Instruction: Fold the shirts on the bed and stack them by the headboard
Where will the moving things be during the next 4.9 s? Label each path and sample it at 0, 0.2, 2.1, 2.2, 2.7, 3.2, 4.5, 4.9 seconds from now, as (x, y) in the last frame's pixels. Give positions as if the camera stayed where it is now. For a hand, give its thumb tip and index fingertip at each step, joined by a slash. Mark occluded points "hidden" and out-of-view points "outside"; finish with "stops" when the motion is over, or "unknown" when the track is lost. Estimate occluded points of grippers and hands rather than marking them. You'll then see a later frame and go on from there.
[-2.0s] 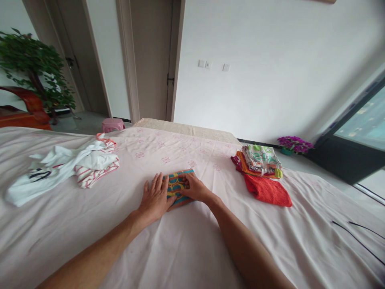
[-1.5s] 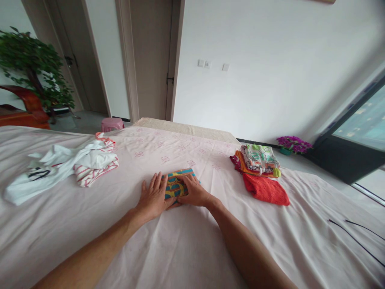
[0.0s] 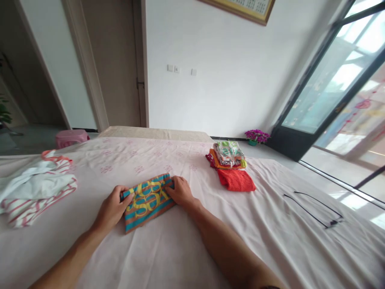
teal and orange striped shirt: (148, 201) (149, 200) hidden (238, 177) (242, 179) stops
white printed T-shirt: (18, 186) (18, 186) (18, 186) (18, 186) (18, 186) (18, 186) hidden (160, 175)
left hand: (133, 193)/(129, 191) (133, 192)/(127, 189) (142, 194)/(140, 186) (142, 194)/(141, 187) (144, 194)/(143, 190) (137, 196)/(141, 189) unknown
right hand: (166, 189)/(169, 183) (166, 185)/(171, 173) unknown

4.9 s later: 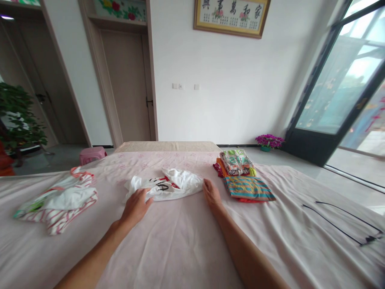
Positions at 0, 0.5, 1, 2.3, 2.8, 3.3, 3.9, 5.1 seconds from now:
white printed T-shirt: (167, 185) (166, 186) (165, 186) (164, 187) (163, 202) (158, 207) (168, 202) (171, 192)
left hand: (152, 196)/(153, 190) (144, 199)/(145, 193) (142, 197)/(139, 194) (133, 196)/(137, 192) (123, 202)/(126, 199) (123, 193)/(121, 189) (137, 228)/(140, 224) (134, 205)/(133, 199)
right hand: (206, 184)/(203, 179) (201, 191)/(197, 183) (201, 192)/(196, 187) (204, 188)/(199, 185) (207, 194)/(202, 197) (186, 189)/(186, 185) (202, 187)/(200, 187) (205, 197)/(202, 193)

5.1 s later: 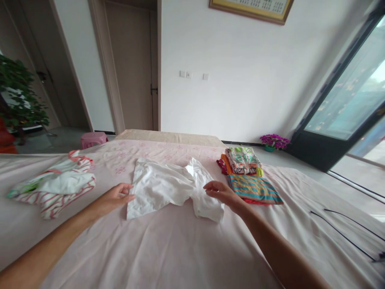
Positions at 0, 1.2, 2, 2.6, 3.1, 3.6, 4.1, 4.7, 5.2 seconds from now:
white printed T-shirt: (173, 186) (167, 210) (166, 206) (171, 201) (173, 198) (173, 209) stops
left hand: (132, 195)/(131, 189) (139, 169)/(137, 162) (136, 173)/(129, 175) (141, 178)/(142, 172) (140, 233)/(147, 219) (127, 239)/(128, 243) (185, 185)/(185, 177) (150, 178)/(148, 170) (172, 208)/(172, 194)
right hand: (209, 194)/(205, 189) (197, 181)/(196, 181) (205, 173)/(208, 173) (203, 173)/(203, 166) (209, 240)/(198, 224) (222, 240)/(209, 236) (188, 183)/(190, 174) (199, 179)/(203, 172) (183, 206)/(185, 191)

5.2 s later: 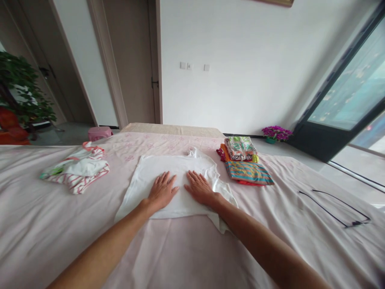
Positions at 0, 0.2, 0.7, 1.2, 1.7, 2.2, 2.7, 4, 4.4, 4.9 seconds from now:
white printed T-shirt: (176, 185) (176, 185) (176, 185) (176, 185) (176, 185) (175, 187) (175, 183) (176, 186) (175, 186) (176, 175)
left hand: (177, 188)/(176, 177) (164, 192)/(163, 180) (152, 195)/(152, 183) (158, 203)/(164, 189) (148, 197)/(149, 183) (140, 215)/(138, 211) (125, 208)/(129, 208) (119, 216)/(127, 213) (122, 211)/(125, 212) unknown

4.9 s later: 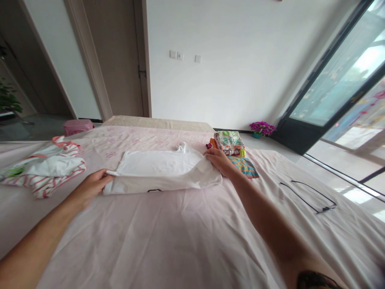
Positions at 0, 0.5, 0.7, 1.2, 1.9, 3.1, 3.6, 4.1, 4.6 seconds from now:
right hand: (207, 159)/(203, 158) (207, 175)/(207, 166) (211, 167)/(210, 159) (213, 175)/(210, 166) (204, 175)/(202, 174) (204, 175)/(202, 176) (206, 174)/(204, 167) (200, 177)/(202, 167) (200, 177)/(202, 167)

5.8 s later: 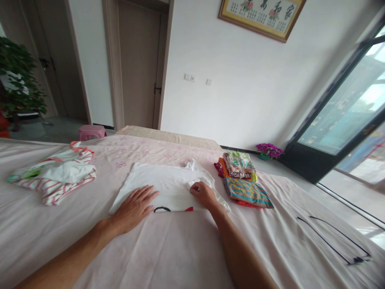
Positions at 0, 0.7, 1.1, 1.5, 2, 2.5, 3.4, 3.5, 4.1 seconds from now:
left hand: (152, 206)/(158, 193) (151, 207)/(154, 189) (147, 203)/(149, 186) (141, 198)/(142, 183) (141, 198)/(142, 184) (167, 194)/(176, 190) (192, 207)/(197, 195) (192, 206)/(197, 195) (196, 202)/(195, 189)
right hand: (192, 190)/(192, 191) (191, 189)/(189, 181) (188, 192)/(188, 180) (200, 186)/(204, 179) (196, 188)/(193, 181) (198, 186)/(197, 179) (199, 179)/(201, 179) (200, 178)/(201, 179) (197, 179)/(197, 172)

